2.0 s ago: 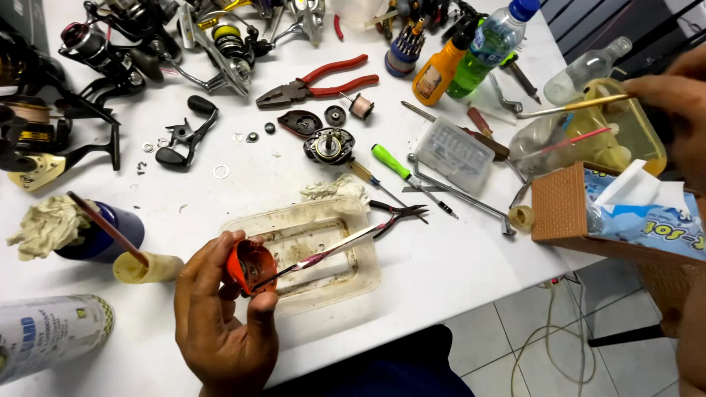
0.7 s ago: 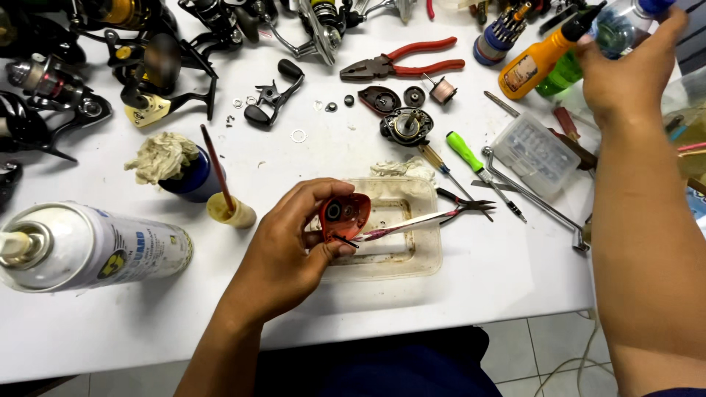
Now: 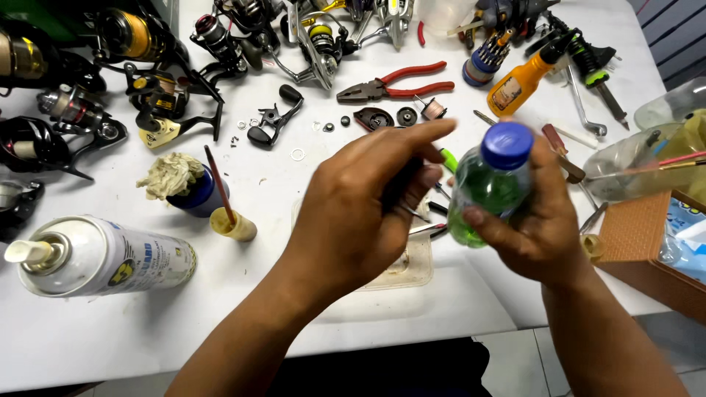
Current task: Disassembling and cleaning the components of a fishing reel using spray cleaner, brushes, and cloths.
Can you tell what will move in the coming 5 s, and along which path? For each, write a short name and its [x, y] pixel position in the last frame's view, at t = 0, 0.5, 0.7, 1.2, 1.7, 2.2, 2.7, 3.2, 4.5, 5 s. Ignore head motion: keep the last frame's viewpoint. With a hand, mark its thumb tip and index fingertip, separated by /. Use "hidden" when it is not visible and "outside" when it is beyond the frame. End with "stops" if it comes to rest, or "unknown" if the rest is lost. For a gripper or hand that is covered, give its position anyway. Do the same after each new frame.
plastic bottle of green liquid: [488, 190] [461, 219] [462, 213] [442, 204] [433, 203] [433, 203] [441, 201] [561, 123] [456, 173] [461, 185]
blue bottle cap: [506, 144] [447, 190] [429, 189] [340, 200] [326, 204] [326, 205] [330, 204] [351, 222] [443, 132] [446, 145]
left hand: [436, 173]/[452, 139] [462, 207]/[432, 183] [462, 202]/[413, 185] [366, 200]/[334, 206] [351, 205]/[322, 210] [350, 206]/[321, 211] [350, 213]/[330, 203] [360, 238]/[354, 203] [447, 158]/[441, 114] [439, 167]/[436, 128]
right hand: [477, 211]/[505, 134] [434, 245]/[454, 165] [430, 224]/[453, 168] [429, 221]/[416, 187] [432, 226]/[407, 193] [432, 223]/[405, 193] [420, 221]/[418, 176] [549, 142]/[617, 61] [417, 187]/[461, 106] [416, 201]/[470, 123]

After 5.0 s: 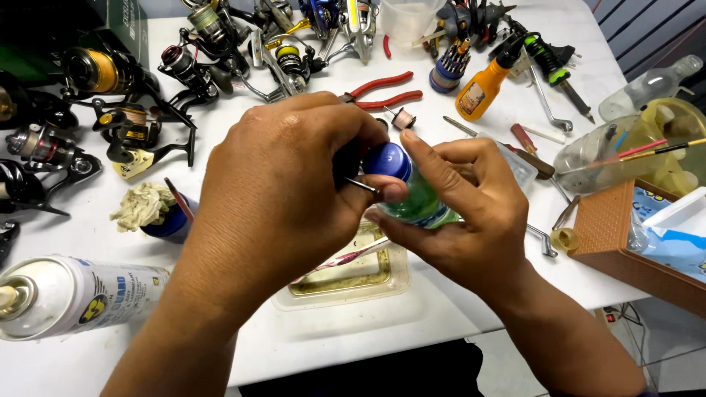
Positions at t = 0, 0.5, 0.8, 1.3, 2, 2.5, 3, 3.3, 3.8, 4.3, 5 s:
plastic bottle of green liquid: [417, 196] [417, 215] [461, 190] [573, 68] [542, 81] [538, 75] [546, 73] [549, 73] [556, 75] [504, 94] [504, 94]
blue bottle cap: [387, 163] [396, 189] [472, 159] [643, 8] [597, 31] [602, 26] [605, 29] [603, 30] [613, 29] hidden hidden
pink and white toothbrush: [353, 255] [353, 255] [353, 255] [353, 255] [353, 255] [353, 255] [353, 255] [353, 255] [353, 255] [353, 255] [340, 236]
left hand: [386, 183]/[378, 147] [362, 204]/[415, 171] [427, 206]/[458, 152] [341, 253]/[343, 214] [329, 248]/[329, 216] [329, 244]/[327, 212] [330, 243]/[329, 212] [331, 241]/[330, 212] [328, 242]/[326, 213] [279, 233]/[303, 195] [309, 246]/[292, 188]
right hand: [374, 215]/[413, 138] [384, 247]/[405, 161] [442, 231]/[459, 145] [578, 39]/[639, 3] [543, 32]/[601, 25] [542, 41]/[608, 24] [526, 58]/[622, 18] [531, 68]/[621, 20] [543, 61]/[624, 29] [558, 43]/[593, 59] [378, 238]/[350, 226]

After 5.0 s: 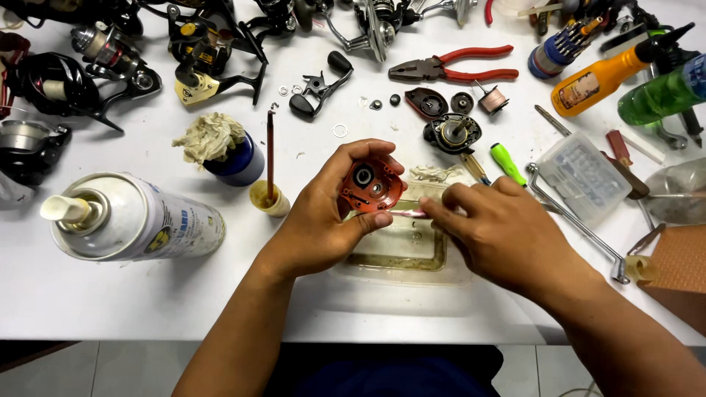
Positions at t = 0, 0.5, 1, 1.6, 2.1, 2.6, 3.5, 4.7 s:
red reel side cover: [371, 185] [379, 189] [378, 195] [380, 201] [385, 209] [372, 193] [382, 200] [376, 260]
pink and white toothbrush: [413, 214] [477, 211] [430, 203] [423, 213] [419, 203] [424, 225] [460, 214] [439, 229]
left hand: [392, 219]/[389, 151] [399, 226]/[388, 163] [392, 233]/[392, 167] [394, 235]/[394, 174] [396, 243]/[402, 178] [388, 230]/[394, 165] [391, 237]/[396, 166] [371, 220]/[423, 239]
right hand: [451, 225]/[423, 205] [522, 221]/[497, 201] [488, 217]/[460, 200] [486, 229]/[461, 213] [478, 230]/[459, 207] [484, 250]/[460, 225] [511, 231]/[499, 212] [507, 207]/[466, 210]

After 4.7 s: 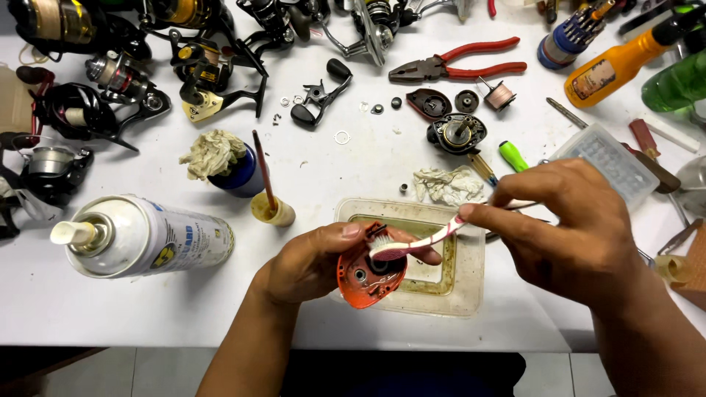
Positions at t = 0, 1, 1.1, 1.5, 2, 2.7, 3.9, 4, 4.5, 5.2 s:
red reel side cover: [371, 270] [364, 252] [368, 247] [370, 233] [377, 230] [374, 247] [379, 218] [373, 218] [374, 216] [372, 212]
pink and white toothbrush: [441, 234] [435, 235] [445, 223] [430, 239] [457, 220] [452, 217] [427, 246] [443, 244] [445, 237] [447, 236]
left hand: [363, 231]/[420, 246] [359, 213]/[402, 237] [362, 209]/[404, 233] [358, 209]/[400, 214] [365, 204]/[403, 204] [360, 197]/[405, 223] [354, 207]/[390, 158] [347, 209]/[382, 159] [348, 209]/[382, 156] [354, 219]/[376, 160]
right hand: [502, 213]/[460, 217] [491, 224]/[464, 216] [493, 215]/[469, 211] [475, 245]/[449, 231] [495, 222]/[475, 210] [496, 208]/[474, 205] [479, 266]/[461, 243] [489, 264]/[475, 240] [485, 265]/[468, 242] [487, 264]/[473, 240]

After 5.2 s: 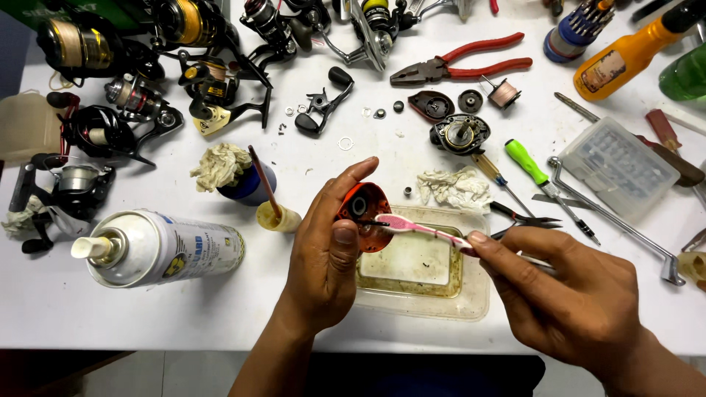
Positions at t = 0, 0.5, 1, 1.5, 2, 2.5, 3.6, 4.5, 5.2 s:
red reel side cover: [367, 217] [375, 221] [378, 232] [385, 237] [390, 242] [389, 232] [384, 225] [393, 232] [400, 240]
pink and white toothbrush: [447, 237] [454, 241] [468, 244] [451, 259] [473, 221] [463, 230] [461, 250] [487, 245] [476, 259]
left hand: [346, 225]/[371, 166] [356, 230]/[380, 168] [346, 236]/[383, 179] [359, 249]/[391, 184] [358, 211]/[380, 234] [356, 195]/[413, 231] [354, 204]/[401, 222] [360, 207]/[410, 230] [379, 223]/[404, 243]
right hand: [489, 264]/[473, 240] [500, 262]/[479, 241] [520, 265]/[504, 245] [514, 278]/[492, 254] [520, 252]/[508, 231] [507, 258]/[490, 238] [505, 263]/[492, 246] [533, 252]/[523, 237] [524, 264]/[510, 248]

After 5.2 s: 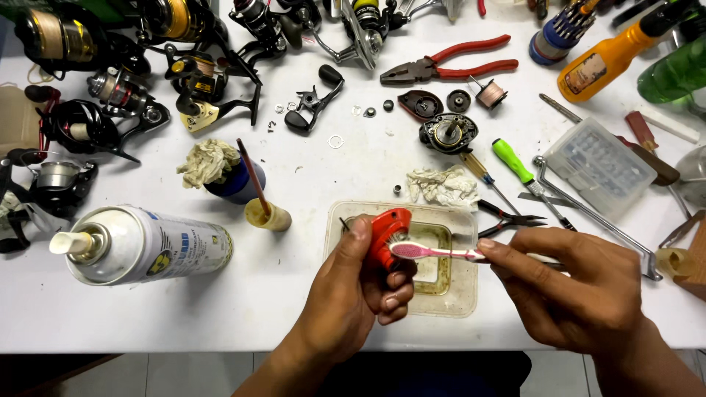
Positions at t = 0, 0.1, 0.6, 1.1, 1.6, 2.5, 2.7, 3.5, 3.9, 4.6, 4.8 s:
red reel side cover: [387, 236] [388, 230] [397, 253] [390, 259] [371, 236] [394, 236] [390, 228] [391, 229] [379, 243] [395, 260] [386, 246]
pink and white toothbrush: [461, 255] [482, 259] [443, 243] [469, 229] [437, 260] hidden hidden hidden hidden hidden hidden
crumpled white tissue: [441, 186] [441, 186] [441, 186] [441, 186] [441, 186] [398, 206] [393, 202] [407, 219] [408, 228] [398, 223] [390, 252]
left hand: [366, 219]/[391, 239] [388, 246]/[379, 240] [419, 275]/[390, 217] [410, 284]/[393, 225] [390, 260]/[362, 202] [404, 260]/[402, 225] [391, 244]/[404, 221] [383, 220]/[409, 197] [354, 214]/[409, 188] [377, 211]/[428, 208] [373, 209]/[428, 208]
right hand: [508, 259]/[494, 243] [527, 257]/[514, 242] [490, 239]/[475, 229] [507, 238]/[492, 222] [459, 263]/[457, 247] [436, 237]/[404, 217] [423, 220]/[404, 222] [407, 225]/[408, 209] [428, 257]/[416, 207] [401, 246]/[400, 226] [409, 256]/[395, 254]

